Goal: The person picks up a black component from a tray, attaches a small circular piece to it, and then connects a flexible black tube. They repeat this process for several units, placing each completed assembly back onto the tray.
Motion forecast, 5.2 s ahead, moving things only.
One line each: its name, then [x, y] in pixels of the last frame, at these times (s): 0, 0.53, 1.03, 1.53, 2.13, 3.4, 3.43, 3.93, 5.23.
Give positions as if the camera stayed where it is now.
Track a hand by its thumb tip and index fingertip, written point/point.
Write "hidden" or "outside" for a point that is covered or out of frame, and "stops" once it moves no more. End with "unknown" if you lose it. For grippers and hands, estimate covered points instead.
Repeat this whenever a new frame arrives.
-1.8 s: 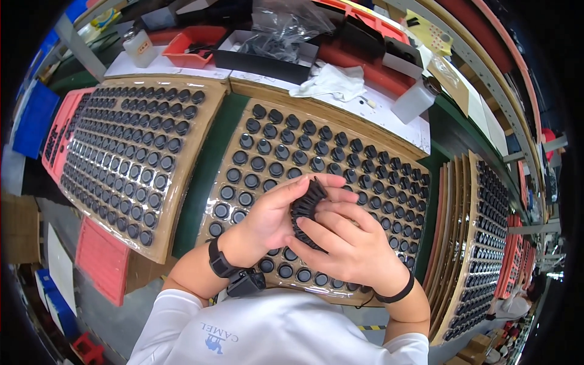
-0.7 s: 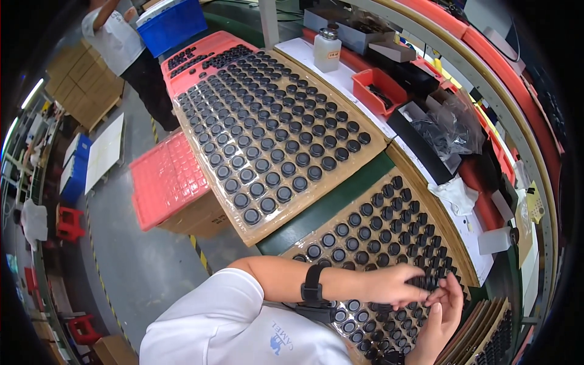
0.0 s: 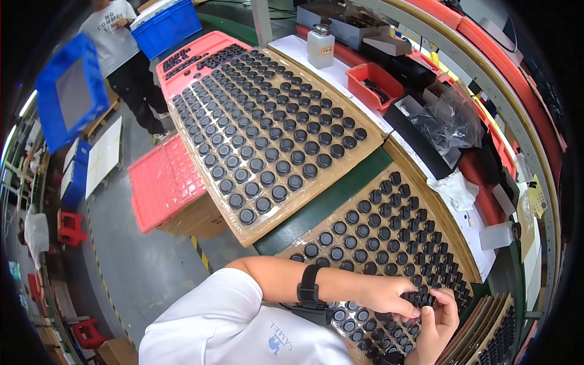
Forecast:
stack of black oval caps: [416, 299] [405, 290] [406, 273] [404, 280] [413, 278] [397, 287] [397, 286] [396, 286] [402, 287]
round black component: [441, 288] [441, 288] [441, 288] [420, 299] [418, 297] [413, 301] [412, 301] [412, 301] [440, 288]
black oval cap with white logo: hidden [416, 301] [444, 294] [426, 303] [431, 307] [422, 305] [420, 306] [420, 306] hidden
left hand: [416, 318]/[414, 318] [414, 295]/[395, 302] [414, 281]/[411, 282] [413, 296]/[418, 291] [420, 296]/[421, 295] [403, 312]/[415, 292] [404, 312]/[415, 292] [403, 311]/[414, 292] [415, 257]/[402, 298]
right hand: [426, 308]/[432, 292] [422, 305]/[418, 293] [441, 296]/[449, 293] [420, 309]/[432, 299] [440, 310]/[434, 293] [426, 308]/[431, 296] [426, 306]/[431, 294] [426, 307]/[428, 294] [441, 293]/[446, 288]

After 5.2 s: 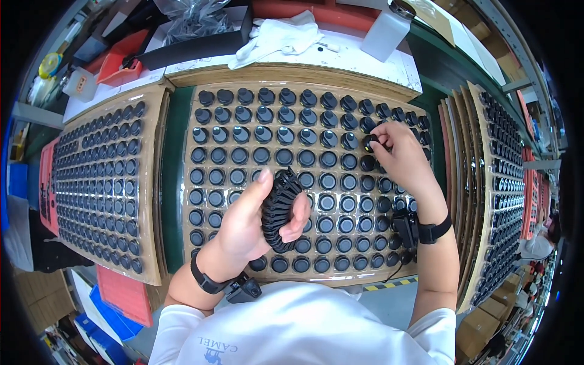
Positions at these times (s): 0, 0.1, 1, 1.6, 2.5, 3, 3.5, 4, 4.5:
stack of black oval caps: [280, 210] [280, 209] [282, 207] [255, 203] [245, 196] [266, 209] [260, 216] [256, 213] [255, 211]
round black component: hidden hidden [395, 146] [277, 195] [294, 202] [315, 212] [311, 215] [302, 226] [297, 227]
black oval cap with white logo: hidden hidden hidden hidden [336, 190] [350, 200] [322, 216] [353, 215] [350, 212]
left hand: [259, 165]/[298, 219] [263, 164]/[294, 220] [266, 163]/[289, 213] [259, 175]/[267, 147] [277, 209]/[277, 174] [299, 226]/[305, 188] [303, 229]/[300, 189] [286, 236]/[306, 192] [274, 239]/[312, 197]
right hand: [378, 146]/[379, 135] [377, 144]/[379, 135] [384, 149]/[389, 141] [315, 190]/[316, 183] [353, 176]/[320, 168] [373, 188]/[333, 179] [343, 212]/[332, 186] [373, 206]/[343, 190] [379, 199]/[342, 192]

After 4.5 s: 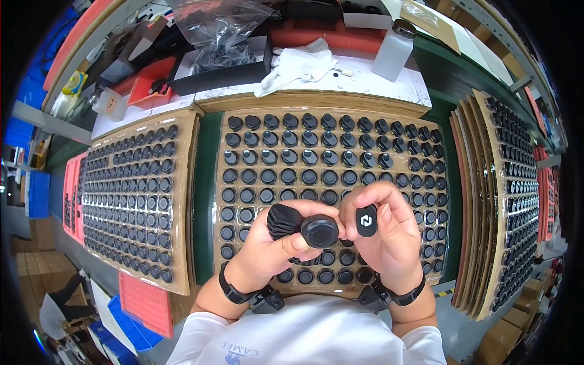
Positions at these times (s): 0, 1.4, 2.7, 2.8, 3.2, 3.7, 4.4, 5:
stack of black oval caps: [284, 222] [284, 219] [287, 234] [289, 236] [288, 237] [285, 226] [292, 218] [301, 229]
round black component: [320, 231] [319, 227] [323, 225] [325, 225] [324, 227] [324, 219] [324, 213] [400, 160]
black oval cap with white logo: [366, 220] [358, 214] [353, 228] [339, 224] [353, 228] [358, 216] [339, 215] hidden
left hand: [301, 244]/[333, 210] [310, 240]/[325, 203] [323, 240]/[320, 207] [324, 241]/[322, 208] [325, 242]/[323, 209] [323, 237]/[322, 204] [323, 229]/[321, 198] [282, 196]/[317, 233]
right hand: [389, 207]/[358, 203] [352, 228]/[354, 188] [345, 221]/[339, 202] [341, 224]/[339, 204] [345, 222]/[343, 202] [358, 207]/[350, 195] [338, 227]/[341, 203] [405, 161]/[408, 153]

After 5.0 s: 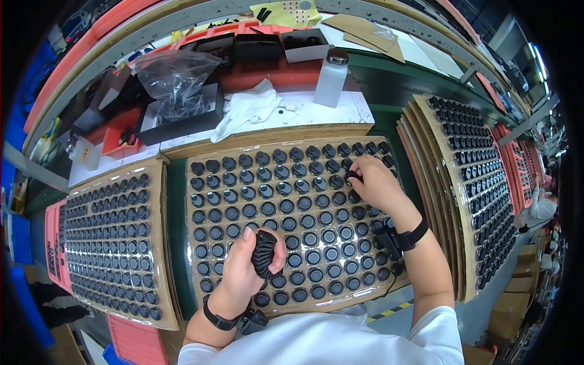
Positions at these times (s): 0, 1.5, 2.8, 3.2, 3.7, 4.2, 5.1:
stack of black oval caps: [264, 254] [271, 259] [257, 248] [257, 242] [257, 242] [269, 259] [268, 265]
round black component: [365, 178] [365, 178] [287, 241] [285, 237] [287, 236] [292, 242] [295, 248]
black oval cap with white logo: hidden [376, 161] [309, 243] [318, 219] [319, 219] [303, 238] [302, 244]
left hand: [243, 228]/[279, 255] [262, 234]/[286, 261] [288, 252]/[283, 226] [281, 247]/[285, 222] [285, 250]/[285, 222] [299, 254]/[289, 230] [298, 259]/[289, 238]
right hand: [356, 177]/[358, 169] [377, 170]/[377, 163] [297, 249]/[293, 229] [321, 220]/[304, 210] [335, 208]/[308, 207] [300, 246]/[299, 223] [315, 240]/[306, 224]

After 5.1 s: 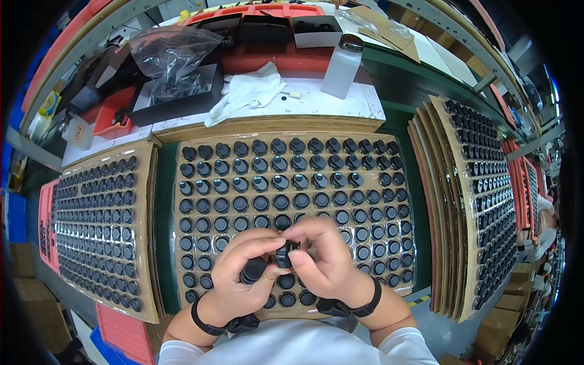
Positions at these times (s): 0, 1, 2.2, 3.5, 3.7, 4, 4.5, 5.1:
stack of black oval caps: [253, 270] [252, 272] [245, 247] [265, 260] [265, 262] [264, 264] [258, 250] [243, 245]
round black component: [284, 255] [283, 255] [278, 239] [368, 180] stops
round black component: [385, 179] [385, 179] [385, 179] [385, 179] [385, 179] [388, 180] [293, 240] [269, 246]
black oval cap with white logo: hidden hidden hidden hidden [298, 222] [389, 175] [306, 237] [314, 227]
left hand: [287, 266]/[279, 241] [287, 266]/[278, 243] [282, 255]/[272, 222] [264, 224]/[287, 211] [265, 232]/[290, 216] [265, 234]/[297, 227] [287, 253]/[290, 222] [268, 260]/[277, 227]
right hand: [308, 247]/[300, 228] [294, 258]/[289, 236] [285, 255]/[287, 229] [284, 245]/[270, 229] [305, 233]/[295, 217] [387, 181]/[390, 172] [309, 242]/[306, 221] [331, 216]/[299, 215]

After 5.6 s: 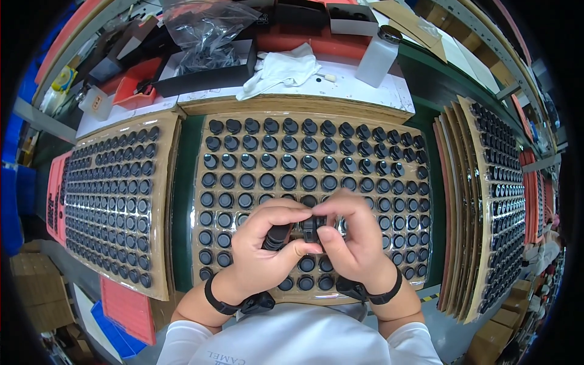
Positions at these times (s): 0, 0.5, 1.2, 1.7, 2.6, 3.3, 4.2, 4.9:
stack of black oval caps: [276, 237] [274, 241] [272, 237] [276, 231] [286, 234] [295, 243] [278, 234] [268, 220]
round black component: [309, 229] [310, 233] [305, 229] [310, 225] [413, 172] stops
round black component: [422, 172] [422, 172] [422, 172] [422, 172] hidden [357, 185] [324, 226] [307, 214]
black oval cap with white logo: [320, 226] [323, 233] [335, 225] [326, 225] hidden hidden hidden hidden
black oval cap with white logo: hidden hidden hidden hidden hidden hidden [323, 221] [338, 207]
left hand: [318, 246]/[303, 215] [317, 250]/[306, 218] [317, 250]/[305, 217] [317, 245]/[303, 204] [275, 208]/[308, 200] [299, 220]/[323, 207] [313, 238]/[312, 205] [303, 237]/[300, 197]
right hand: [320, 238]/[321, 208] [332, 227]/[327, 209] [344, 231]/[338, 200] [317, 240]/[324, 214] [416, 169]/[420, 160] [360, 198]/[357, 183] [323, 235]/[324, 214] [353, 200]/[322, 195]

